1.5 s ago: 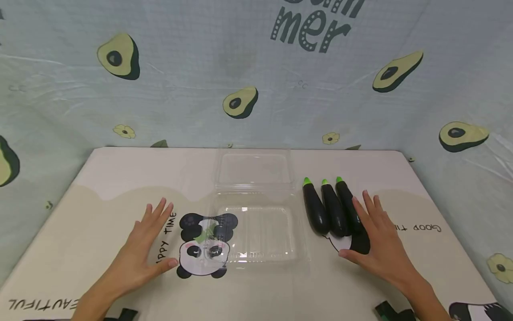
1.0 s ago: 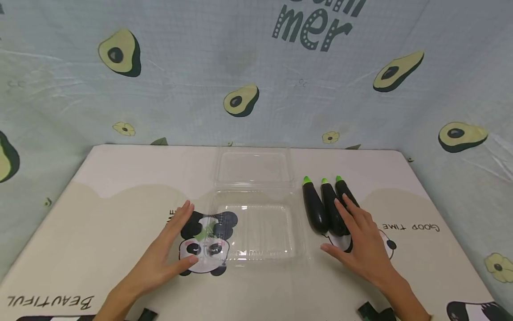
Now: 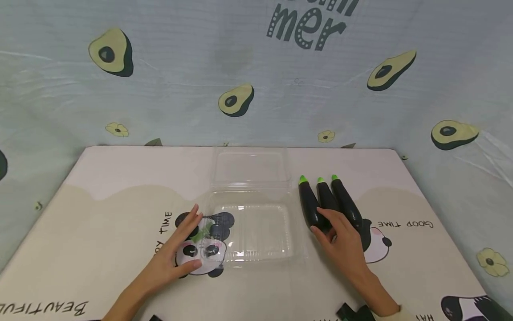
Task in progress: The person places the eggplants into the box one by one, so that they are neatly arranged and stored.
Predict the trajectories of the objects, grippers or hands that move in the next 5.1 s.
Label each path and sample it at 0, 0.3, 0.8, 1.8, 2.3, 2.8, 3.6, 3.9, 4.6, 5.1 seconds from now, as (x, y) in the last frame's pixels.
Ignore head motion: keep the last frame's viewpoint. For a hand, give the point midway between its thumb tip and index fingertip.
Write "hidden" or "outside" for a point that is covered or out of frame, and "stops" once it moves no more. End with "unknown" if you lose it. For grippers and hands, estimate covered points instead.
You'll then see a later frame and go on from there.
dark purple eggplant with green stem: (309, 205) (310, 205) (313, 204) (308, 204) (311, 200) (317, 188) (287, 185) (271, 193) (254, 208) (255, 210)
right hand: (312, 220) (311, 221) (313, 220) (309, 216) (312, 212) (321, 204) (299, 200) (286, 205) (269, 211) (268, 212)

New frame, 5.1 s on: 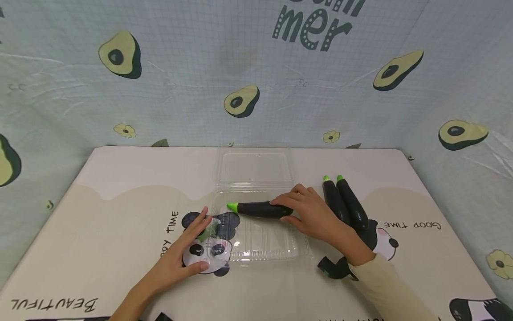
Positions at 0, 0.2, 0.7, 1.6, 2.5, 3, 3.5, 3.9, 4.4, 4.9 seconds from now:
dark purple eggplant with green stem: (335, 202) (335, 202) (335, 202) (335, 202) (335, 202) (335, 202) (335, 202) (330, 204) (329, 203) (324, 203)
right hand: (274, 212) (274, 211) (274, 211) (277, 209) (295, 200) (320, 202) (333, 214) (338, 211) (334, 211) (330, 213)

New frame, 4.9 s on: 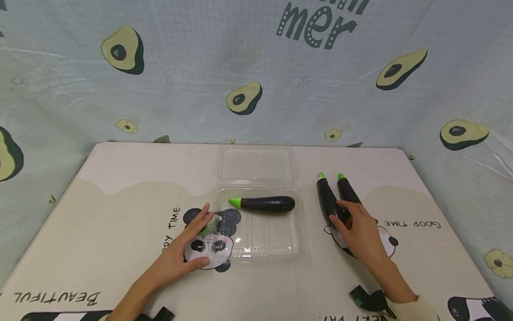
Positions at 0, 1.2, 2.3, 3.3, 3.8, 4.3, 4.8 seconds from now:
dark purple eggplant with green stem: (329, 202) (325, 201) (330, 195) (324, 183) (304, 187) (286, 199) (273, 206)
right hand: (331, 211) (328, 212) (332, 208) (332, 195) (313, 200) (295, 206) (283, 213)

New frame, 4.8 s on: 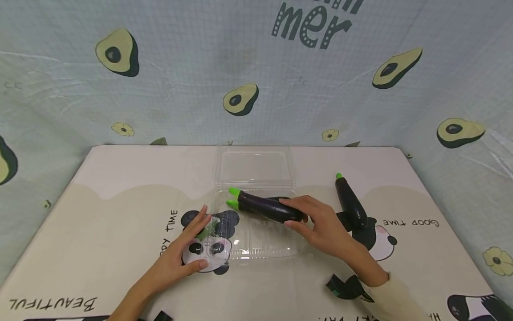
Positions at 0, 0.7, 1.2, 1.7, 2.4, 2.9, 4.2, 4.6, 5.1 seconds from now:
dark purple eggplant with green stem: (267, 207) (258, 221) stops
right hand: (281, 214) (270, 225) stops

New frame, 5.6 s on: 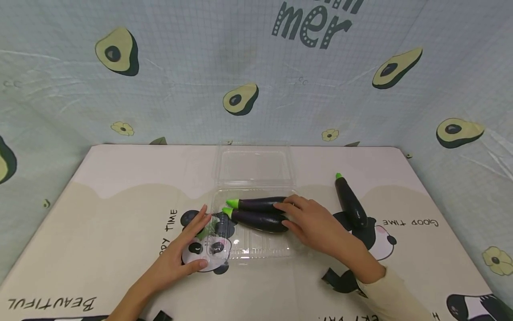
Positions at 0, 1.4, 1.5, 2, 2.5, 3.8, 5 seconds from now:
right hand: (276, 216) (331, 207) (335, 206) (349, 205) (353, 209) stops

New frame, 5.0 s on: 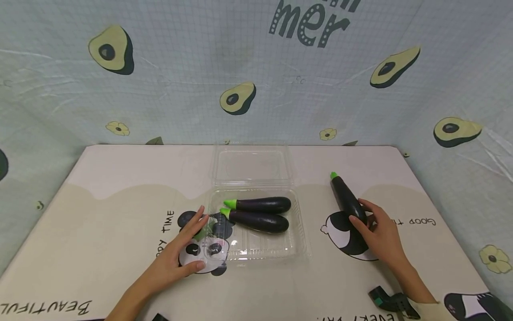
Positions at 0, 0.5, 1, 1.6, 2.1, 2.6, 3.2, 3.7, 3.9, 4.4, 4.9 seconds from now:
dark purple eggplant with green stem: (348, 200) (348, 198) (344, 192) (334, 186) (320, 186) (301, 192) (279, 206) (264, 221) (261, 226) (256, 232) (253, 234)
right hand: (352, 210) (352, 209) (348, 205) (339, 199) (327, 198) (310, 203) (291, 213) (275, 223) (271, 229) (265, 234) (262, 235)

